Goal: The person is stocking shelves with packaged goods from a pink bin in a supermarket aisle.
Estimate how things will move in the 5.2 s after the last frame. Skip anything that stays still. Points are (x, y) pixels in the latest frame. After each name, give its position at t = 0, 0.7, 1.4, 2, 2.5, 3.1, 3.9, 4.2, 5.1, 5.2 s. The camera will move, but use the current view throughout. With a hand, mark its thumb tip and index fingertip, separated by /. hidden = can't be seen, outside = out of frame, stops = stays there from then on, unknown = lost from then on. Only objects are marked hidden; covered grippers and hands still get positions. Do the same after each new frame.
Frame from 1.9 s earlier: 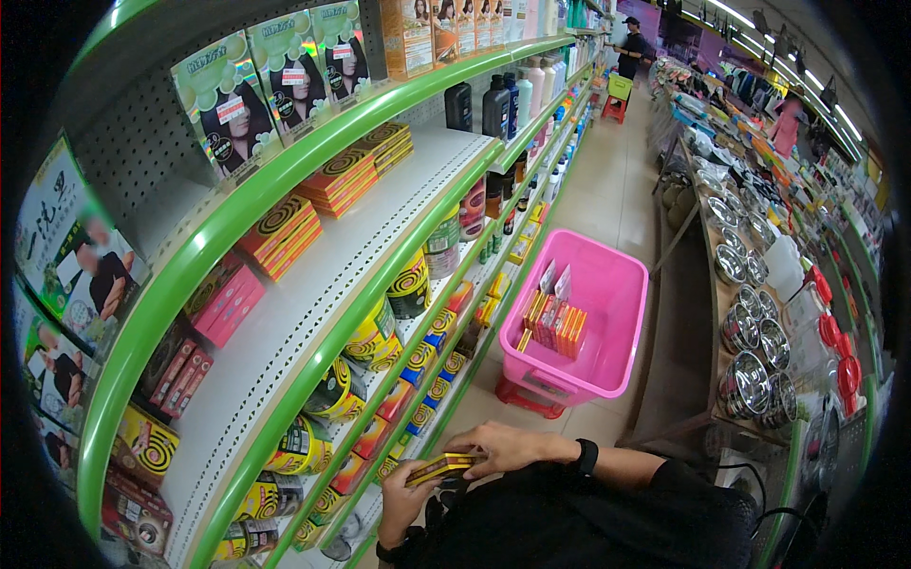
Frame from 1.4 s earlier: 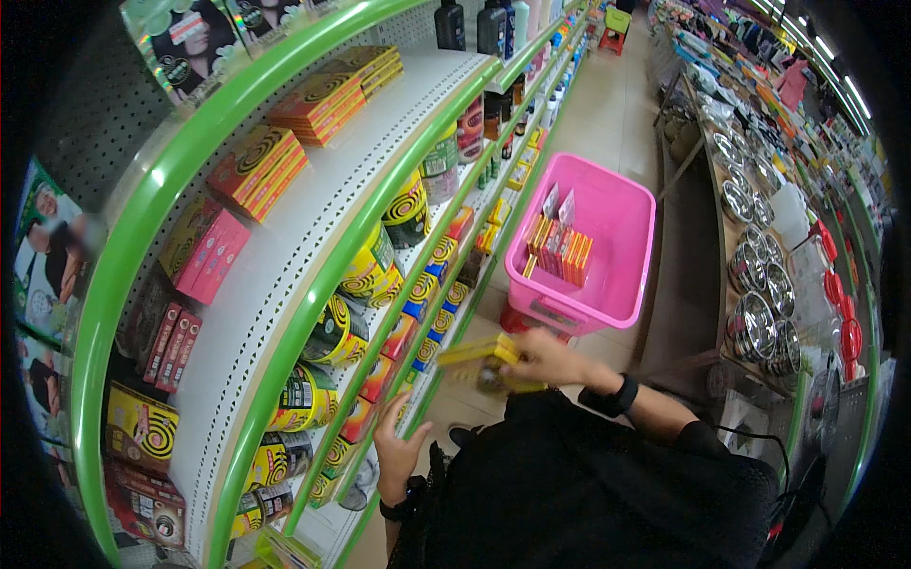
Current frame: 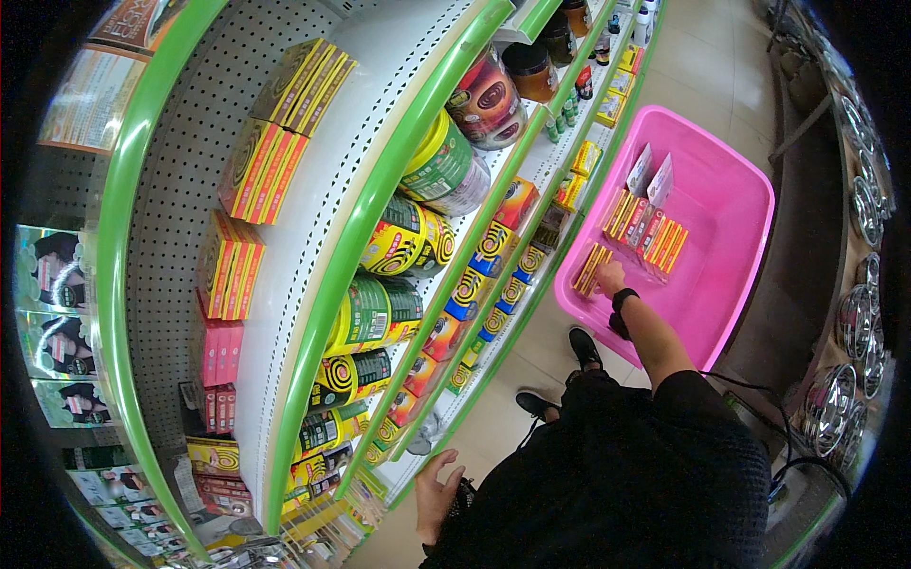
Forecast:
yellow mosquito coil box: (214, 455) (214, 455) (214, 455) (214, 455) (255, 449) (254, 460) (395, 479) (456, 430) (461, 403) (468, 405)
left hand: (463, 472)/(453, 454) (471, 458)/(459, 443) (442, 447)/(427, 436) (271, 491)/(247, 487) (252, 448)/(233, 441) (248, 471)/(237, 463) (403, 486)/(387, 466) (460, 438)/(450, 421) (448, 412)/(444, 395) (453, 412)/(447, 397)
right hand: (586, 282)/(594, 277) (584, 274)/(588, 276) (628, 259)/(627, 254) (627, 298)/(631, 274) (596, 314)/(597, 290) (606, 330)/(605, 311) (530, 363)/(526, 352) (479, 400)/(470, 375) (486, 408)/(486, 386) (492, 410)/(488, 388)

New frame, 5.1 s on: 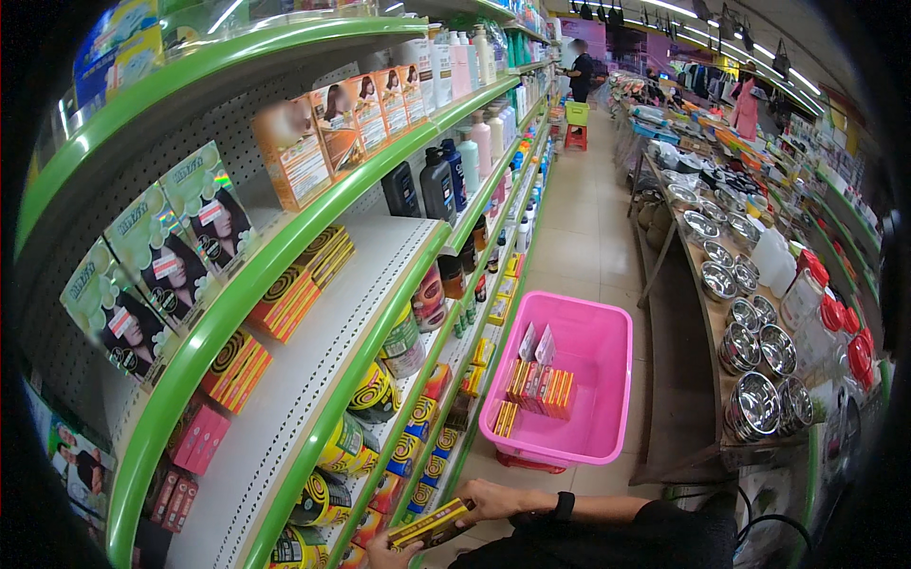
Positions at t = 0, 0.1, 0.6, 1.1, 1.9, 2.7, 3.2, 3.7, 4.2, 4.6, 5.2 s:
yellow mosquito coil box: (430, 523) (437, 525) (459, 503) (553, 391) (523, 424) (518, 417) (526, 422) stops
left hand: (416, 541)/(408, 528) (420, 541)/(411, 530) (437, 547)/(428, 521) (403, 550)/(387, 530) outside/(408, 568) outside/(425, 557) (483, 566)/(459, 558) outside unknown
right hand: (455, 523)/(448, 509) (460, 525)/(450, 511) (474, 532)/(469, 523) (552, 405)/(560, 411) (520, 435)/(525, 436) (504, 427)/(504, 436) (533, 439)/(527, 434) (526, 422)/(519, 414) (522, 463)/(514, 449) (530, 460)/(523, 438) (520, 459)/(513, 445)

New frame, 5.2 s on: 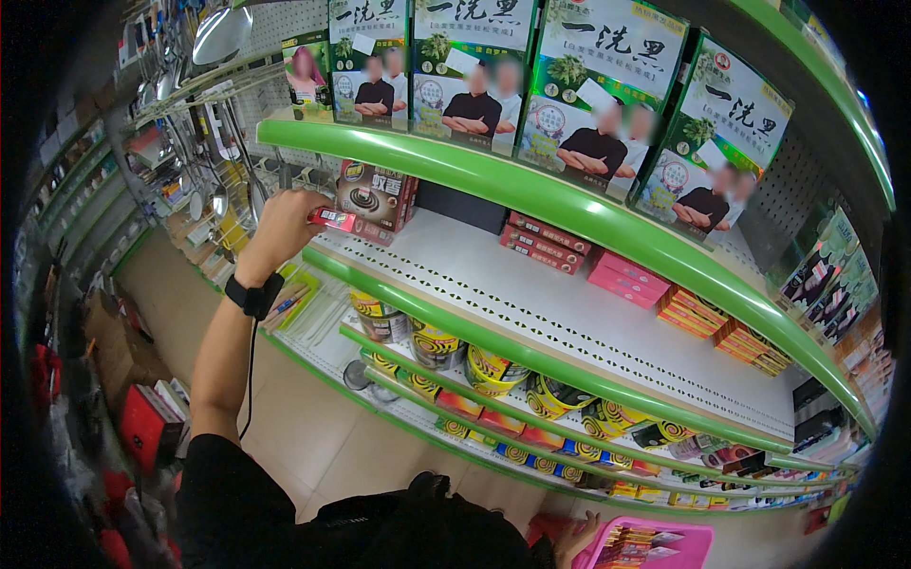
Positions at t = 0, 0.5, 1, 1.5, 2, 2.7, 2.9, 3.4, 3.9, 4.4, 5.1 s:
red-brown mosquito coil box: (350, 225) (423, 366) (526, 485) (551, 482) (649, 527) (585, 533) (583, 532) (588, 523) (584, 522) hidden hidden
left hand: (316, 226)/(326, 204) (363, 339)/(369, 332) (486, 474)/(494, 472) (501, 479)/(511, 476) (488, 422)/(510, 407) (474, 443)/(487, 425) (464, 453)/(478, 436) (460, 461)/(474, 442) (474, 463)/(487, 444) (481, 477)/(493, 457) (438, 413)/(442, 394)
right hand: (574, 523)/(589, 515) (569, 519)/(581, 512) (545, 491)/(551, 478) (512, 496)/(521, 494) (622, 544)/(619, 546) (548, 532)/(566, 533) (552, 528)/(560, 525) (571, 513)/(571, 513) (572, 512)/(567, 515) (584, 509)/(585, 506) (577, 523)/(583, 512)

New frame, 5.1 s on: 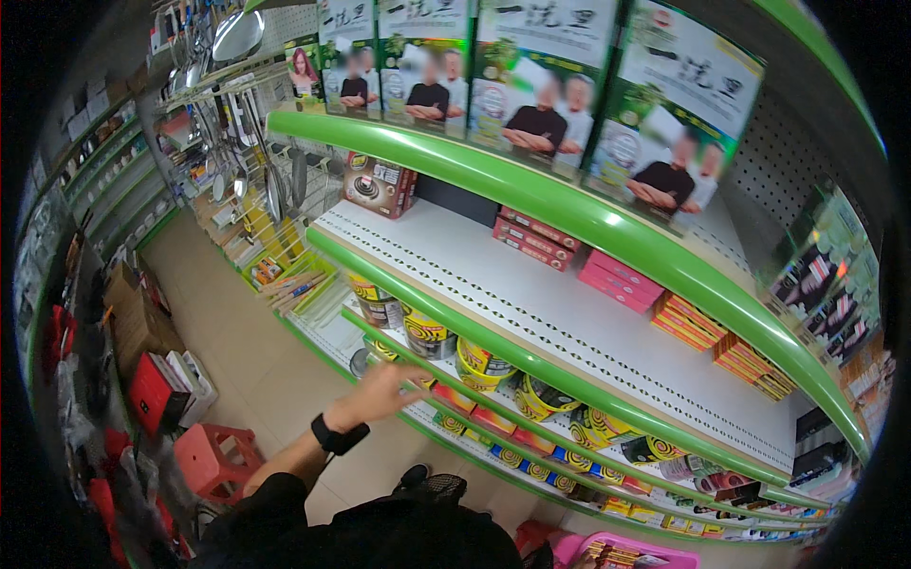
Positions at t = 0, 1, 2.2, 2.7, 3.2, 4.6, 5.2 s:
red-brown mosquito coil box: (373, 185) (378, 189) (466, 430) (485, 437) (476, 438) (537, 477) (602, 568)
left hand: (425, 399)/(431, 380) (357, 180)/(368, 145) (450, 413)/(470, 415) (478, 436)/(484, 432) (472, 428)/(481, 430) (530, 456)/(540, 448) (579, 484)/(591, 468)
right hand: (564, 532)/(572, 521) (548, 513)/(560, 509) (539, 458)/(542, 453) (467, 449)/(477, 438) (472, 448)/(483, 447) (525, 497)/(528, 499) outside

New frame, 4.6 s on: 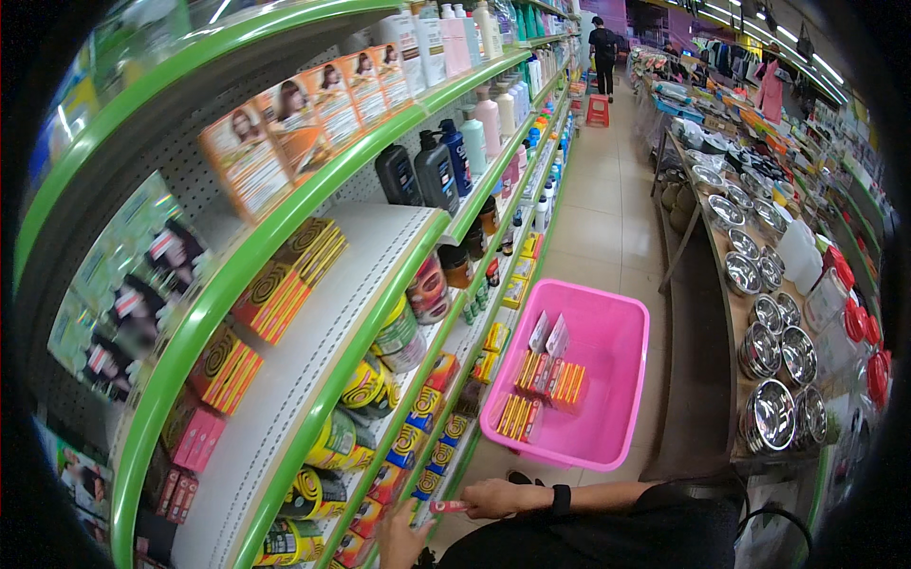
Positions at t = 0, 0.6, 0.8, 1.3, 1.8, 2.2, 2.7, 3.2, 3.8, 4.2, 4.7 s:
red-brown mosquito coil box: (448, 506) (570, 379) (583, 402) (558, 422) (544, 421) stops
left hand: (423, 519)/(416, 508) (450, 479)/(435, 464) (452, 485)/(437, 467) (441, 504)/(426, 486) (442, 513)/(425, 498) (448, 508)/(431, 493) (480, 486)/(461, 474) outside/(343, 567) outside outside outside
right hand: (470, 519)/(474, 510) (571, 407)/(576, 421) (588, 416)/(588, 426) (570, 455)/(570, 442) (542, 461)/(541, 444) (536, 442)/(538, 441) (432, 439)/(427, 432) (416, 415)/(409, 404) (450, 431)/(445, 418) (489, 428)/(486, 413) (525, 430)/(524, 412)

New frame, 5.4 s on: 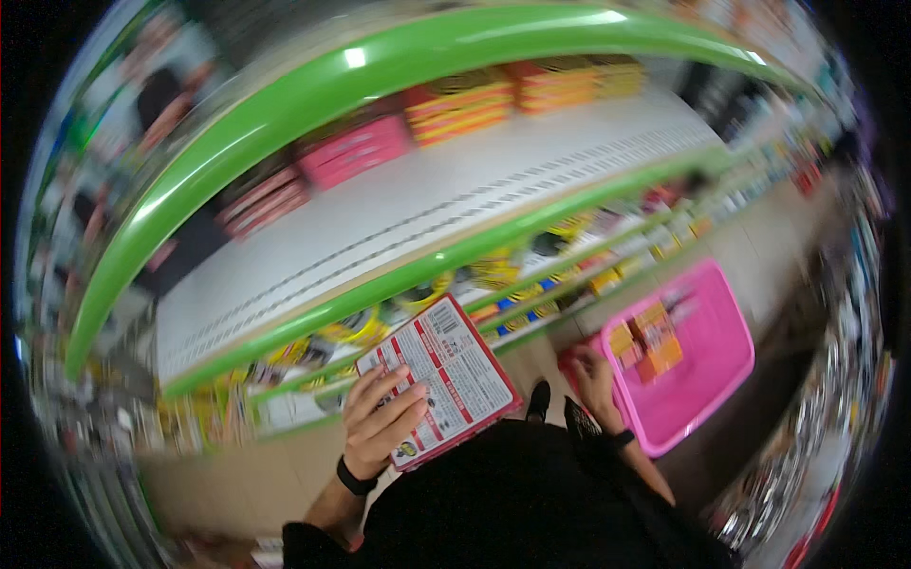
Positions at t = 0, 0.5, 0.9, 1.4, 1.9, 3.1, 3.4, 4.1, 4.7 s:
red-brown mosquito coil box: (438, 381) (534, 372) (567, 362) (558, 343) (576, 330) (622, 371) (612, 371) hidden hidden
left hand: (415, 411)/(417, 403) (505, 392)/(521, 370) (534, 370)/(549, 338) (529, 335)/(540, 322) (554, 342)/(561, 330) (560, 336)/(567, 308) (525, 330)/(524, 304) (535, 341)/(527, 317) (539, 351)/(533, 328)
right hand: (587, 370)/(591, 357) (572, 364)/(550, 372) (586, 368)/(569, 362) (577, 358)/(575, 333) (572, 360)/(582, 342) (621, 369)/(616, 376) (613, 358)/(602, 364) (634, 390)/(631, 382) (610, 342)/(610, 335)

